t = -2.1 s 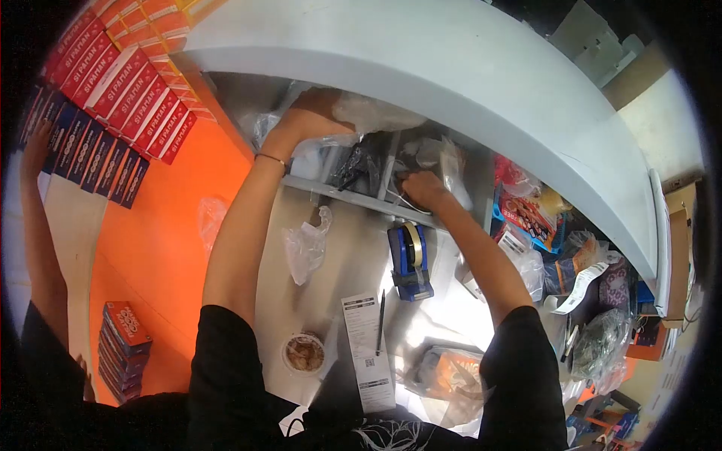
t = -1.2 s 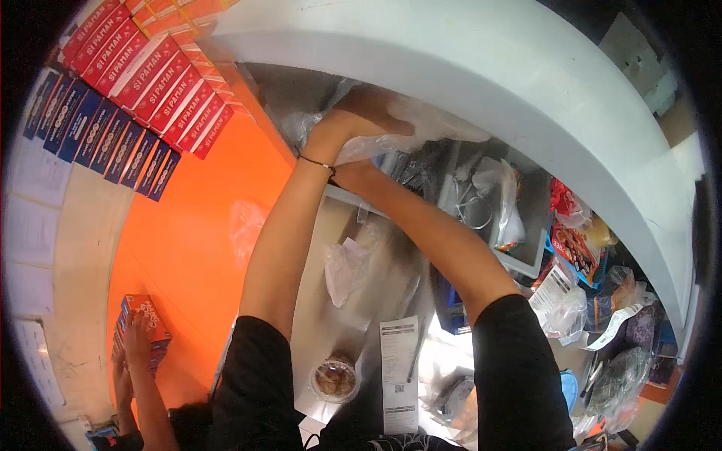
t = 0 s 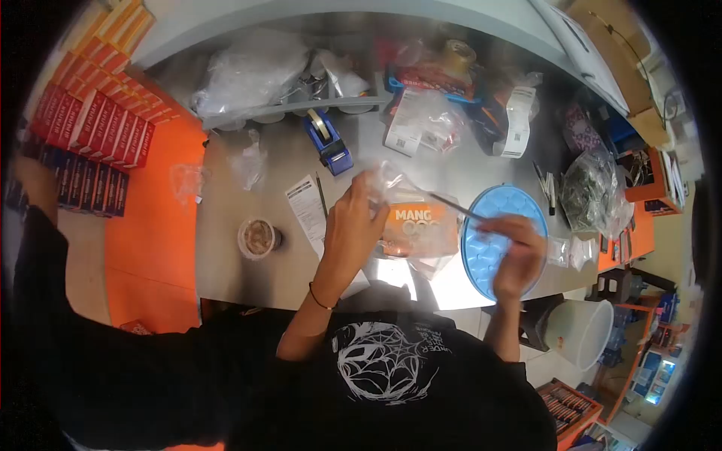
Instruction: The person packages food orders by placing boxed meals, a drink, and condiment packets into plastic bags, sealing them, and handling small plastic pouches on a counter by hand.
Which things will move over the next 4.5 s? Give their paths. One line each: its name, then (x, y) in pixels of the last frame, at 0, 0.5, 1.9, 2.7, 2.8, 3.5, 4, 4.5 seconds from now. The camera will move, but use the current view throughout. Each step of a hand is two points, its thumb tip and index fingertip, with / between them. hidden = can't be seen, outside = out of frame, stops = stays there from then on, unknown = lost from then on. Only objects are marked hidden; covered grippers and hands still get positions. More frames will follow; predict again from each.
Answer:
orange meal boxes in a clear plastic bag: (417, 229) (428, 238) (429, 234) (450, 215) (451, 202) (422, 240) (424, 242) (413, 246)
left hand: (395, 205)/(369, 174) (363, 246)/(345, 222) (462, 300)/(471, 286) (457, 218)/(452, 204) (451, 233)/(450, 222) (415, 237)/(414, 234) (423, 239)/(423, 225) (417, 253)/(420, 232)
right hand: (524, 245)/(501, 227) (500, 233)/(493, 223) (493, 244)/(478, 223) (451, 257)/(429, 247) (474, 239)/(452, 229) (303, 72)/(306, 69) (313, 66)/(318, 64) (370, 72)/(370, 71)

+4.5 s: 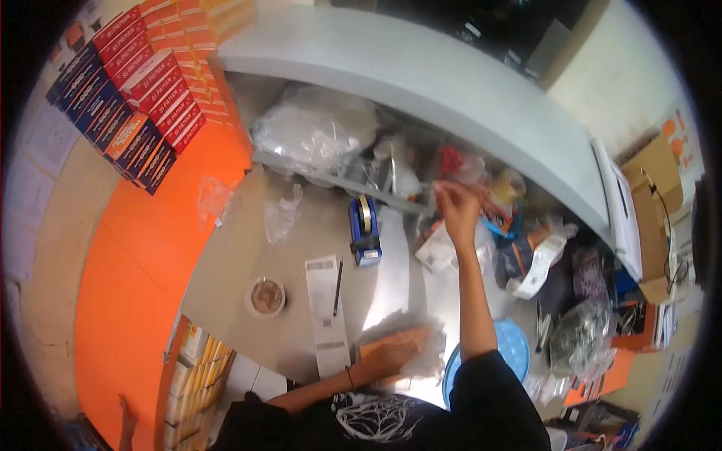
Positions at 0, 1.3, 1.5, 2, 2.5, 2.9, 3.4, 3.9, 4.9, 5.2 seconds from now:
orange meal boxes in a clear plastic bag: (402, 352) (406, 364) (406, 362) (409, 361) (409, 359) (408, 359) (409, 360) (405, 358) (387, 356) (387, 356)
thin white zip tie: (434, 194) (428, 362) (431, 363) (411, 367) (414, 360) (414, 361) (414, 362) (421, 373) hidden hidden
left hand: (407, 367)/(417, 350) (416, 370)/(408, 353) (414, 372)/(407, 354) (410, 356)/(403, 352) (411, 359)/(407, 355) (414, 362)/(410, 357) (406, 363)/(403, 357) (407, 357)/(402, 349) (284, 227)/(288, 214) (262, 146)/(272, 138)
right hand: (435, 190)/(435, 187) (427, 366)/(427, 358) (427, 367)/(425, 360) (407, 380)/(414, 370) (417, 366)/(412, 364) (416, 363)/(410, 369) (417, 361)/(414, 367) (429, 362)/(431, 363) (463, 328)/(468, 320) (267, 206)/(269, 201)

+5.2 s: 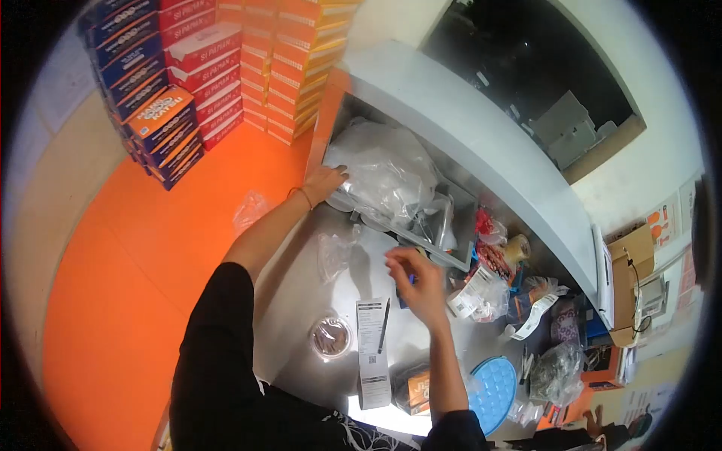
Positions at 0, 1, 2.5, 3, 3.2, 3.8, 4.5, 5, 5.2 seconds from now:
large bundle of clear plastic bags: (381, 169) (411, 176) (386, 172) stops
clear plastic drink bag: hidden hidden (316, 182) (403, 269) (410, 353) (248, 371) (274, 295) (268, 306) (267, 303)
spare clear plastic drink bag: hidden hidden hidden (263, 270) (260, 321) (302, 250) (332, 204) (327, 191) (312, 184)
left hand: (334, 178)/(346, 172) (370, 145)/(371, 145) (357, 203)/(355, 185) (314, 235)/(359, 236) (351, 318)/(363, 301) (241, 355)/(268, 352) (275, 269)/(283, 269) (265, 271)/(276, 274) (264, 272)/(274, 274)
right hand: (396, 263)/(393, 258) (344, 188)/(349, 170) (341, 192)/(338, 189) (455, 292)/(448, 298) (425, 363)/(420, 361) (265, 313)/(260, 289) (332, 194)/(333, 186) (339, 202)/(341, 197) (330, 203)/(338, 184)

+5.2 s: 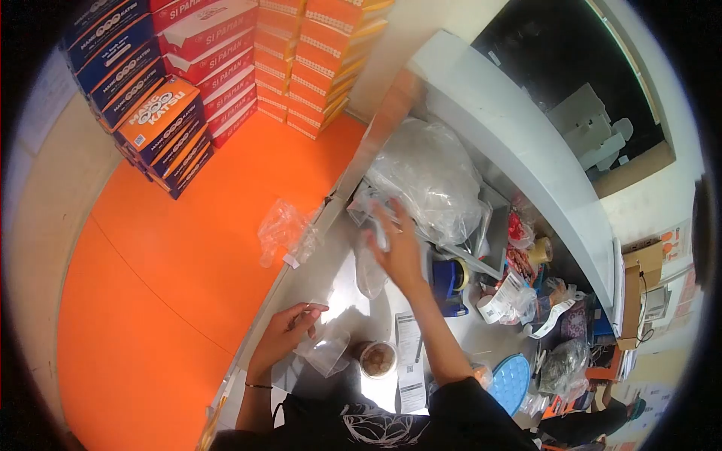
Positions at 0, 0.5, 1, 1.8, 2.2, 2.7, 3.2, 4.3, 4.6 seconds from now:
clear plastic drink bag: (324, 347) (320, 331) (424, 437) outside (510, 445) (487, 438) (488, 423) (498, 427) (495, 430)
left hand: (317, 314)/(326, 312) (312, 328)/(324, 318) (446, 421)/(441, 426) outside (493, 444)/(491, 439) (487, 442)/(484, 437) (479, 424)/(476, 428) (495, 420)/(493, 421) (490, 422)/(488, 417)
right hand: (383, 225)/(391, 203) (375, 194)/(378, 204) (429, 431)/(436, 433) (509, 450)/(504, 446) (526, 446)/(534, 439) (487, 440)/(489, 433) (491, 422)/(499, 421) (509, 426)/(516, 425) (507, 430)/(513, 429)

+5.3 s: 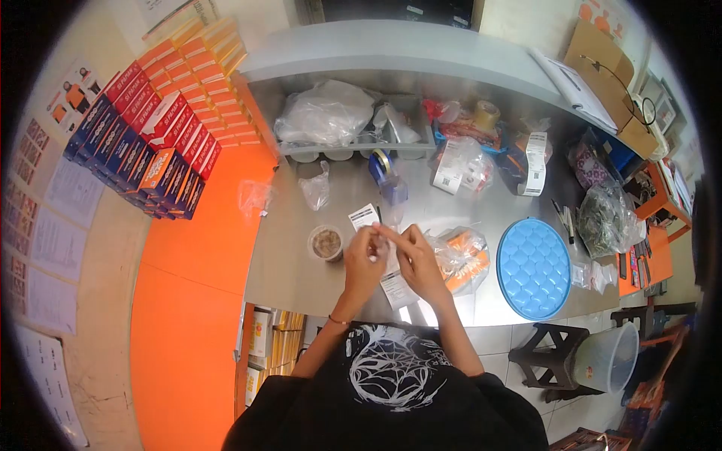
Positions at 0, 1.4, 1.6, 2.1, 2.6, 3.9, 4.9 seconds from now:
plastic cup of iced brown drink: (327, 244) (327, 244) (327, 244) (327, 243) (337, 212) (341, 257) (327, 222)
clear plastic drink bag: (391, 209) (376, 209) (355, 232) (328, 321) (318, 264) (340, 261) (323, 219)
left hand: (384, 240)/(376, 233) (373, 237)/(376, 224) (335, 233)/(337, 226) (305, 317)/(308, 308) (320, 280)/(306, 252) (327, 262)/(313, 253) (305, 215)/(306, 197)
right hand: (403, 246)/(390, 224) (387, 230)/(389, 225) (380, 233)/(380, 225) (327, 265)/(320, 234) (322, 232)/(339, 200) (366, 244)/(367, 242) (344, 213)/(333, 188)

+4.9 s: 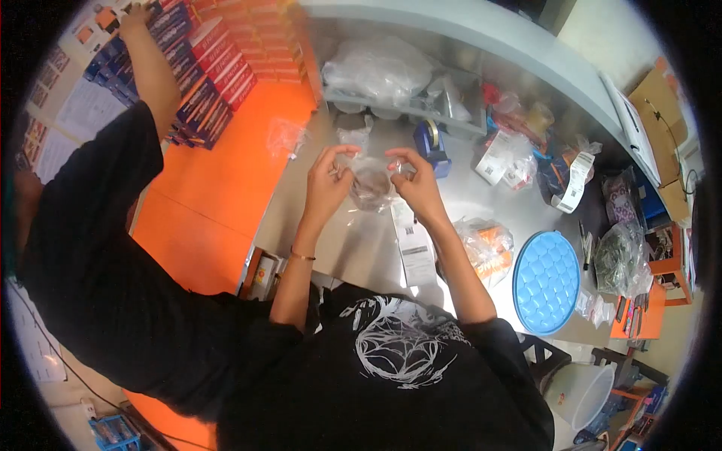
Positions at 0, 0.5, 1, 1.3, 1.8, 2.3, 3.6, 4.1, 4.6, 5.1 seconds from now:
plastic cup of iced brown drink: (370, 184) (377, 201) (378, 231) stops
clear plastic drink bag: (370, 180) (376, 193) (384, 220) (378, 230) (382, 231) (373, 232) (366, 223) stops
left hand: (350, 171)/(356, 152) (313, 170)/(310, 157) (368, 200)/(374, 192) (377, 204)/(383, 197) (377, 216)/(382, 204) (360, 215)/(371, 217) (342, 205)/(342, 204) (345, 208)/(334, 197) (387, 231)/(386, 224) (370, 214)/(363, 211)
right hand: (394, 179)/(389, 150) (428, 164)/(433, 151) (400, 203)/(399, 186) (379, 208)/(375, 191) (384, 198)/(384, 194) (374, 225)/(366, 208) (507, 223)/(508, 217) (524, 230)/(525, 226) (520, 251)/(521, 243) (500, 249)/(506, 237)

